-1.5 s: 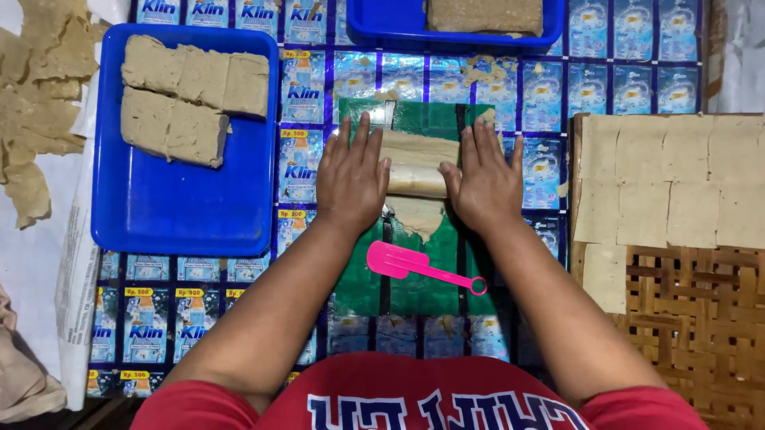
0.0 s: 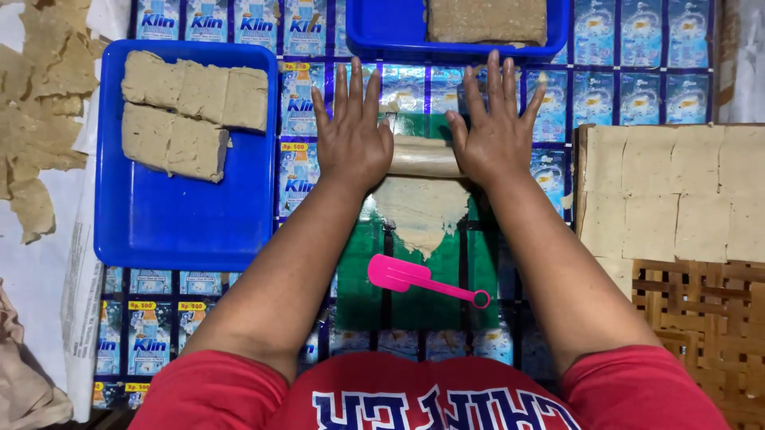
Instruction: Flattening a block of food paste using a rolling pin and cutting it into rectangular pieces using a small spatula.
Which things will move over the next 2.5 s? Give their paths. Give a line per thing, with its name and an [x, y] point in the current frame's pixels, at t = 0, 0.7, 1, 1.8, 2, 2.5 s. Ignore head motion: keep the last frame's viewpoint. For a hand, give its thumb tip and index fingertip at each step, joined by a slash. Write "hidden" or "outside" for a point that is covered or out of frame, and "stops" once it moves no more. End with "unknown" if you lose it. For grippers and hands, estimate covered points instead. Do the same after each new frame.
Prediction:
plastic-wrapped rolling pin: [424, 159] [428, 205] [513, 154] [521, 172] [487, 189] [445, 215]
flattened sheet of beige paste: [423, 191] [423, 191] [429, 196] [439, 172] [431, 171] [431, 171]
left hand: [385, 123]/[370, 69] [386, 231]/[380, 191] [432, 259]/[430, 234] [436, 198]/[433, 195] [370, 171]/[376, 144] [393, 208]/[385, 171]
right hand: [451, 113]/[470, 68] [472, 228]/[483, 191] [537, 223]/[572, 192] [547, 237]/[579, 205] [528, 243]/[553, 206] [459, 227]/[489, 185]

